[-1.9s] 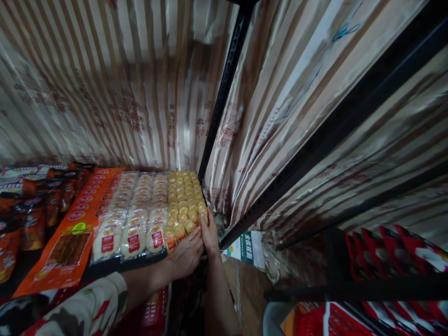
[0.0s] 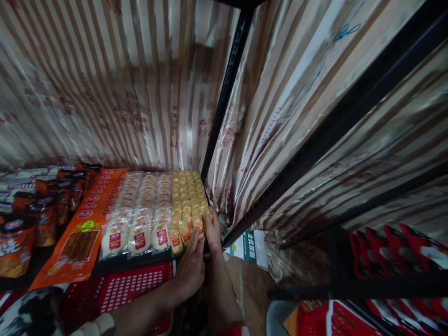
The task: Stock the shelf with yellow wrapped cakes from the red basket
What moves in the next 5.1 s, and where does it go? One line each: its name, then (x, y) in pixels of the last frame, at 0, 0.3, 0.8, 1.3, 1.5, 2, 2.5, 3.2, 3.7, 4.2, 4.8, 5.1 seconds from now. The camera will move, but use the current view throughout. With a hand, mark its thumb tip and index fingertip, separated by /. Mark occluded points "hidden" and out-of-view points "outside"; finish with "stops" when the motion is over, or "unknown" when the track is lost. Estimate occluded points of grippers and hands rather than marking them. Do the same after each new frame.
left hand: (196, 259)/(203, 236) (198, 258)/(203, 236) (198, 255)/(203, 233) (196, 266)/(202, 252) (179, 269)/(188, 251) (184, 261)/(189, 243) (190, 252)/(193, 240) (193, 242)/(197, 233) (193, 240)/(198, 231) (193, 242)/(196, 236) (173, 252)/(174, 239) (177, 246)/(182, 232)
right hand: (209, 212)/(209, 206) (209, 212)/(208, 206) (206, 213)/(208, 206) (203, 214)/(208, 206) (203, 214)/(208, 206) (203, 214)/(208, 206) (203, 214)/(208, 206) (203, 214)/(208, 206) (198, 219)/(214, 204) (193, 221)/(210, 203) stops

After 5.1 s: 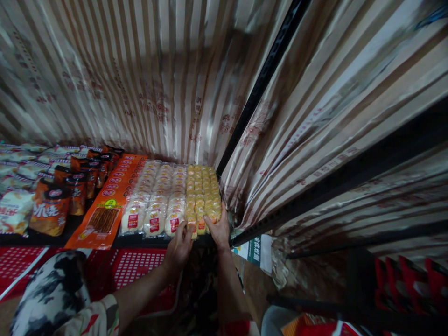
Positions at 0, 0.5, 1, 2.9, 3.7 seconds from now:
left hand: (188, 237)/(194, 225) (189, 234)/(192, 223) (199, 237)/(204, 225) (217, 238)/(222, 224) (216, 235)/(221, 223)
right hand: (206, 216)/(223, 203) (206, 216)/(222, 203) (207, 216)/(221, 203) (218, 212)/(221, 205) (215, 194)/(221, 191)

